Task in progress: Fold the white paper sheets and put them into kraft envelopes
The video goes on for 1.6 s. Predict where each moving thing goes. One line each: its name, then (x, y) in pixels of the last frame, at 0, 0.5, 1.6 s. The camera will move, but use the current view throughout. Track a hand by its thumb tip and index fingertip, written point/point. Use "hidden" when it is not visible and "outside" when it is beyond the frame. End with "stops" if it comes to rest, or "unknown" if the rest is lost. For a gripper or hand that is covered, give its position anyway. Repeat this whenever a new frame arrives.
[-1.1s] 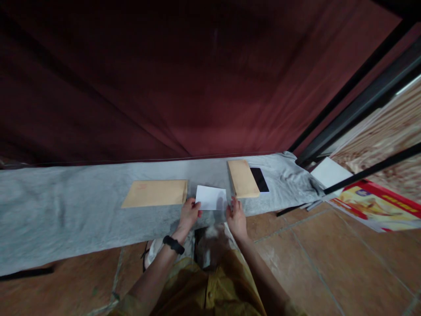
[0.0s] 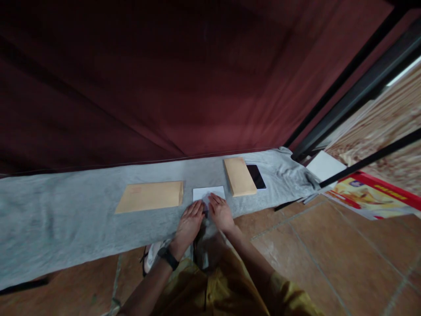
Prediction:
right hand: (208, 205)/(205, 197) (200, 201)/(198, 192) (212, 202)/(211, 191)

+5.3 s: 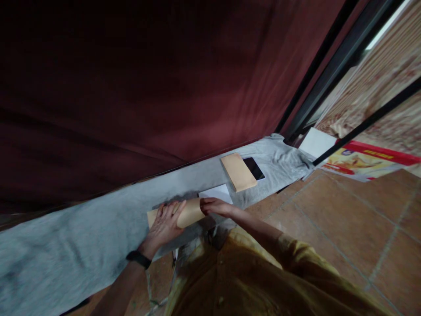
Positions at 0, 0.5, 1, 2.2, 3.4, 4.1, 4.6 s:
folded white paper: (216, 196) (214, 199) (213, 199) (211, 202) (206, 197) (207, 198) hidden
kraft envelope: (178, 213) (171, 214) (170, 212) (174, 208) (185, 205) (186, 204) (198, 187)
left hand: (180, 225)/(184, 202) (173, 226)/(174, 199) (172, 228)/(175, 199) (177, 222)/(181, 195) (187, 220)/(189, 193) (188, 219)/(191, 193) (194, 209)/(183, 193)
right hand: (204, 204)/(201, 205) (223, 199)/(229, 193) (225, 199)/(226, 195) (225, 204)/(223, 207) (209, 203)/(207, 203) (212, 203)/(211, 201) (213, 199)/(216, 200)

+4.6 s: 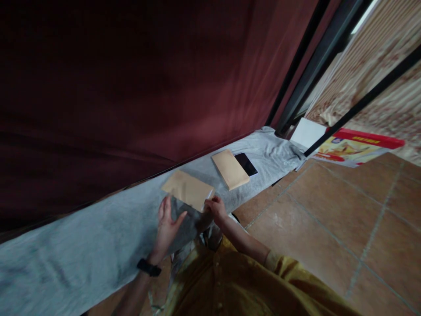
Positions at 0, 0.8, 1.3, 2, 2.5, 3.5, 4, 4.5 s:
right hand: (204, 200)/(208, 201) (207, 208)/(209, 206) (207, 216)/(200, 210) (206, 208)/(204, 208) (207, 207)/(205, 207) (208, 220)/(204, 208) (199, 223)/(196, 211) (204, 223)/(201, 210)

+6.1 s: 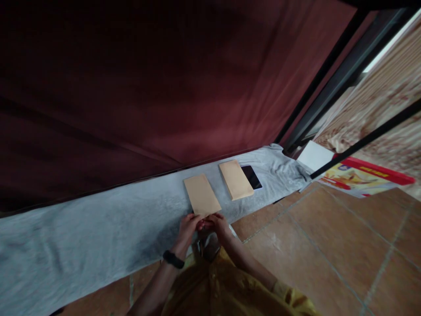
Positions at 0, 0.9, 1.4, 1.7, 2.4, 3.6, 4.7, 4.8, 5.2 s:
left hand: (203, 216)/(203, 219) (201, 214)/(203, 212) (211, 194)/(208, 184) (209, 191)/(207, 184) (210, 236)/(206, 219) (208, 234)/(209, 216) (207, 237)/(204, 220) (207, 237)/(204, 220) (196, 217)/(194, 212)
right hand: (207, 213)/(205, 221) (204, 231)/(201, 217) (203, 231)/(200, 215) (203, 230)/(201, 216) (210, 226)/(208, 213) (209, 206)/(209, 196) (210, 229)/(208, 216) (211, 228)/(208, 215) (216, 211)/(214, 206)

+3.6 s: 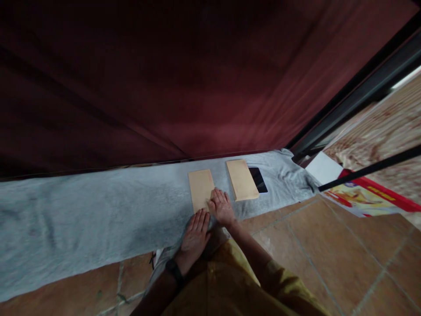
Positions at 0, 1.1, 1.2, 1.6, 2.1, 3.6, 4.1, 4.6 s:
kraft envelope: (203, 190) (203, 190) (203, 190) (204, 192) (206, 187) (244, 178) stops
left hand: (206, 231)/(209, 213) (205, 234)/(204, 216) (205, 234)/(204, 216) (196, 212)/(195, 206) unknown
right hand: (211, 203)/(212, 192) (210, 226)/(208, 213) (210, 225)/(209, 212) (217, 209)/(215, 203) (218, 206)/(220, 204) (258, 193)/(257, 189) (257, 193)/(255, 191) (257, 195)/(254, 191)

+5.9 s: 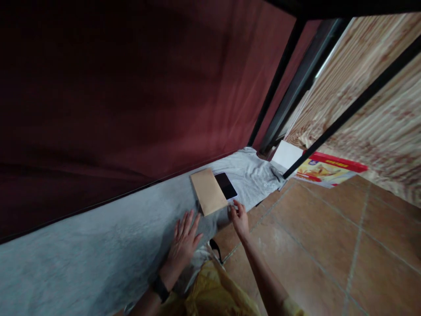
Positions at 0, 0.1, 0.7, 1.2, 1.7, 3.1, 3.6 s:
smartphone in lilac case: (225, 186) (225, 186) (225, 186) (226, 186) (252, 210) (172, 264) (169, 244)
left hand: (199, 233)/(200, 216) (191, 237)/(190, 220) (174, 253)/(175, 234) (174, 253)/(174, 234) (176, 246)/(177, 234) (164, 248)/(187, 246) (155, 238)/(181, 233)

